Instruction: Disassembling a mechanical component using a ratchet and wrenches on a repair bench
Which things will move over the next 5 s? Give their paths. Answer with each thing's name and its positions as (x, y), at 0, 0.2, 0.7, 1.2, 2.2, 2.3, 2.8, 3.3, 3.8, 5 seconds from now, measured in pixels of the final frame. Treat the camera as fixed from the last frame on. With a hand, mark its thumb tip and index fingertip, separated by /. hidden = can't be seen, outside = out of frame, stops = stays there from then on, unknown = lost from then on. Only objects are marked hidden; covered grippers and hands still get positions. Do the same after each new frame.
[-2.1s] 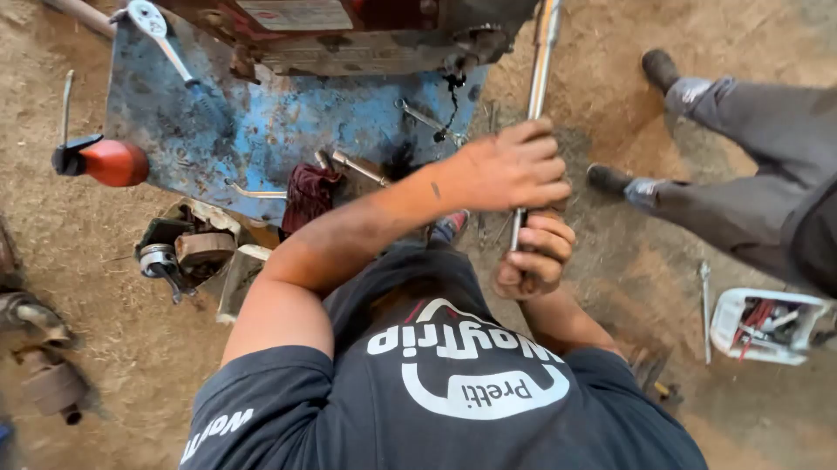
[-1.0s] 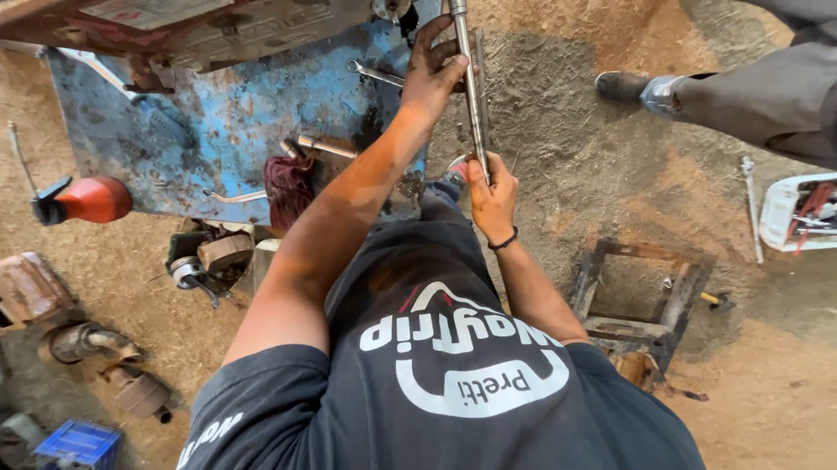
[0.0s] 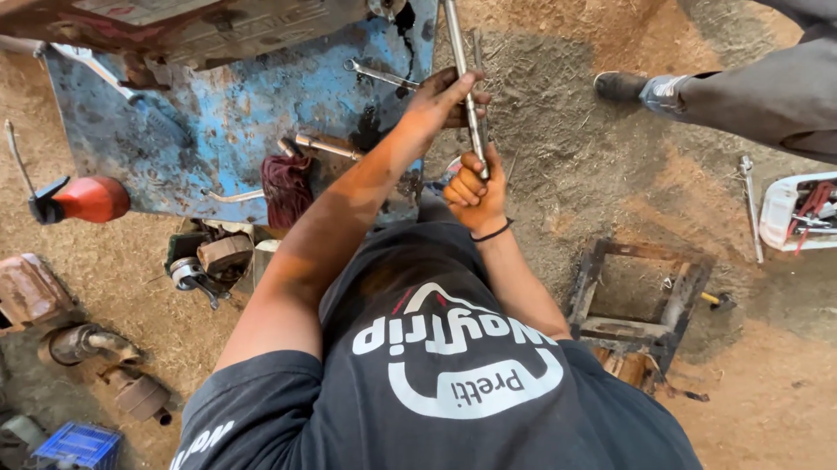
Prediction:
left hand: (476, 79)/(482, 79) (473, 80)/(472, 83) (472, 81)/(471, 83) (484, 87)/(482, 83) (478, 87)/(469, 94) (477, 86)/(470, 87) (480, 86)/(474, 83) (474, 84)/(469, 87) (473, 83)/(468, 85) (476, 77)/(471, 78)

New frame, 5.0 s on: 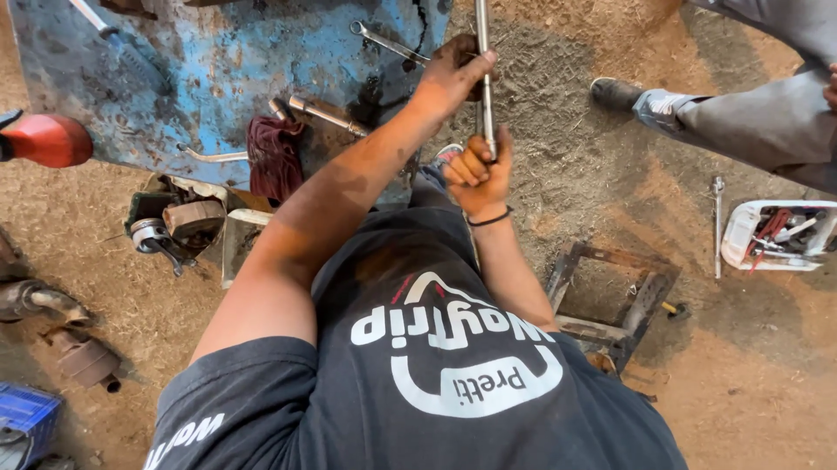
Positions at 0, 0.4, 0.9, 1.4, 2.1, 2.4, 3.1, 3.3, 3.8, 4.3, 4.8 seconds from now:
long steel socket extension bar: (484, 55) (481, 54) (481, 58) (489, 54) (476, 32) (479, 40) (341, 120) (308, 105) (301, 96) (293, 77) (309, 84)
left hand: (494, 55)/(488, 56) (493, 53)/(485, 52) (490, 45)/(485, 44) (498, 39)/(489, 43) (491, 32)/(491, 38) (496, 38)/(494, 35) (337, 118)/(361, 118) (296, 101)/(321, 97) (299, 92)/(323, 95) (295, 83)/(318, 81) (299, 111)/(320, 103)
right hand: (500, 128)/(484, 160) (487, 130)/(477, 161) (487, 130)/(480, 155) (502, 123)/(490, 155) (470, 128)/(462, 141) (492, 124)/(478, 152) (354, 212)/(373, 199) (299, 209)/(334, 193) (288, 206)/(330, 193) (289, 201)/(319, 221) (311, 193)/(336, 204)

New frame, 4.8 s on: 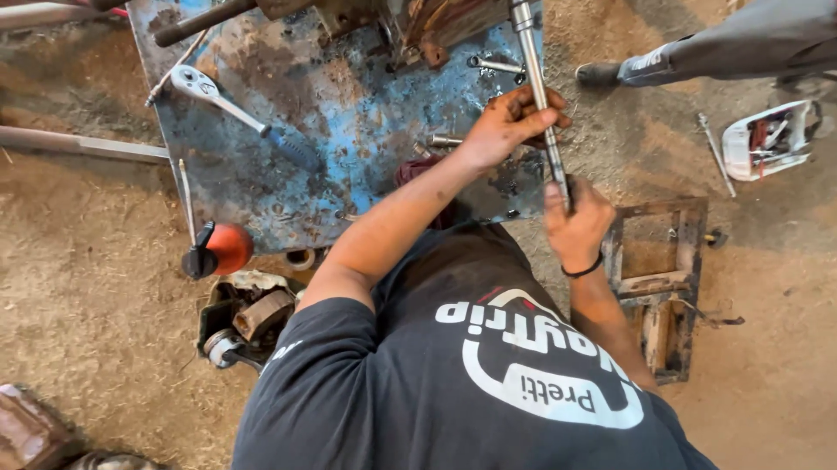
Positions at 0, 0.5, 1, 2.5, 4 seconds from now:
long steel socket extension bar: (540, 99) (539, 104) (541, 109) (444, 151) (456, 146)
left hand: (554, 118)/(560, 109) (551, 112)/(558, 104) (555, 111)/(562, 104) (460, 156)/(468, 150) (467, 166)/(477, 163)
right hand: (555, 189)/(558, 198) (561, 190)/(561, 209) (557, 191)/(557, 197) (459, 229)/(470, 212) (506, 212)/(485, 243)

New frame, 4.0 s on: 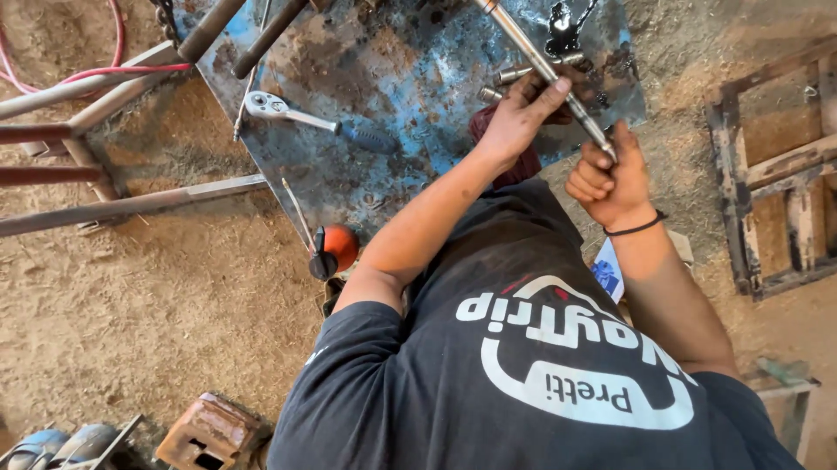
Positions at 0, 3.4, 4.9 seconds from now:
long steel socket extension bar: (545, 70) (529, 76) (501, 70)
left hand: (567, 88)/(575, 81) (540, 55)/(549, 54) (505, 53)/(502, 39)
right hand: (624, 125)/(603, 168) (585, 133)/(559, 156) (527, 135)/(538, 132)

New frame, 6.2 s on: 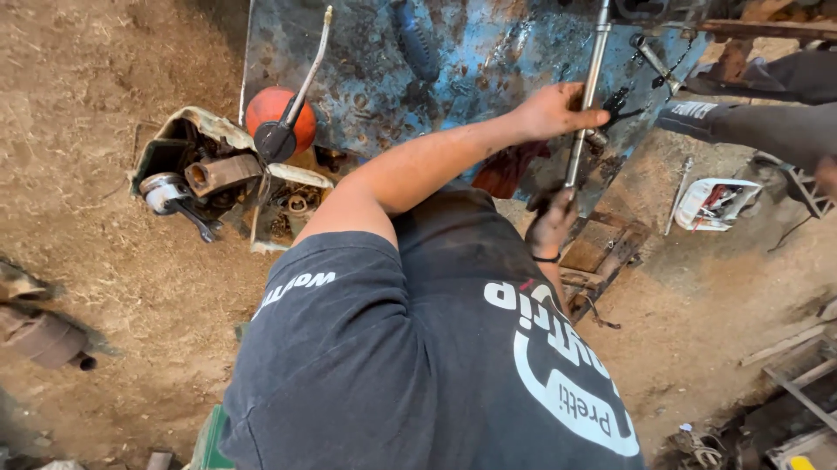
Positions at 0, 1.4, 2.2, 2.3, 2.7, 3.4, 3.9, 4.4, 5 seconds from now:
long steel socket extension bar: (587, 102) (563, 107) (561, 98) (561, 100) (561, 103) (560, 107) (558, 110) (559, 100) (582, 141)
left hand: (605, 122)/(589, 113) (573, 126)/(560, 120) (564, 128)/(577, 111) (567, 129)/(573, 118) (573, 130)/(583, 117) (569, 131)/(575, 126) (575, 131)/(579, 126) (574, 132)/(563, 129) (594, 188)/(583, 164)
right hand: (570, 188)/(556, 195) (544, 183)/(556, 172) (557, 171)/(531, 178) (559, 176)/(536, 176) (561, 170)/(533, 189) (554, 174)/(533, 176) (558, 162)/(533, 175) (554, 161)/(534, 179) (552, 210)/(553, 213)

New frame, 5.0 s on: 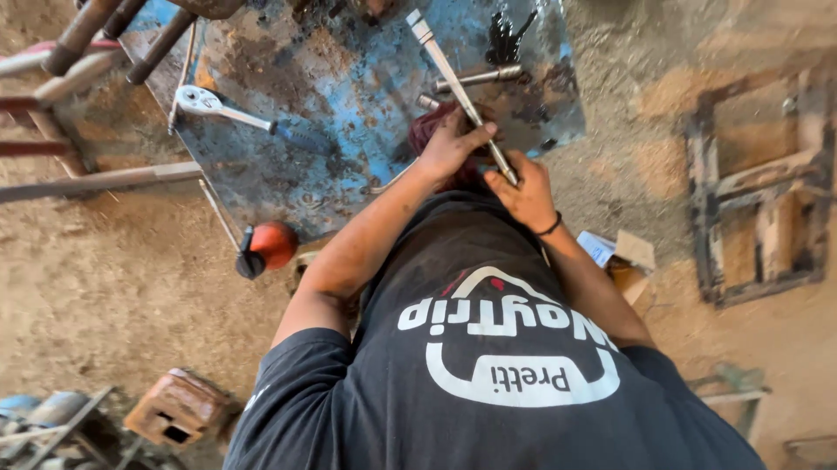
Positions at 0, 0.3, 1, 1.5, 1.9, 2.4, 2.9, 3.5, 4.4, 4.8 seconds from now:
long steel socket extension bar: (462, 97) (522, 56) (530, 25) (537, 13) (543, 24) (533, 34) (537, 37) (536, 36) (517, 26) (529, 31)
left hand: (501, 125)/(492, 108) (551, 76)/(550, 56) (563, 72)/(565, 48) (563, 70)/(572, 53) (571, 75)/(583, 43) (564, 65)/(576, 51) (568, 70)/(579, 52) (565, 67)/(576, 55) (554, 62)/(561, 55) (552, 54)/(566, 52)
right hand: (486, 169)/(501, 168) (540, 131)/(546, 118) (552, 129)/(564, 110) (601, 102)/(574, 132) (609, 92)/(573, 127) (598, 99)/(567, 131) (599, 102)/(585, 151) (595, 105)/(582, 156) (564, 115)/(543, 171) (575, 102)/(565, 136)

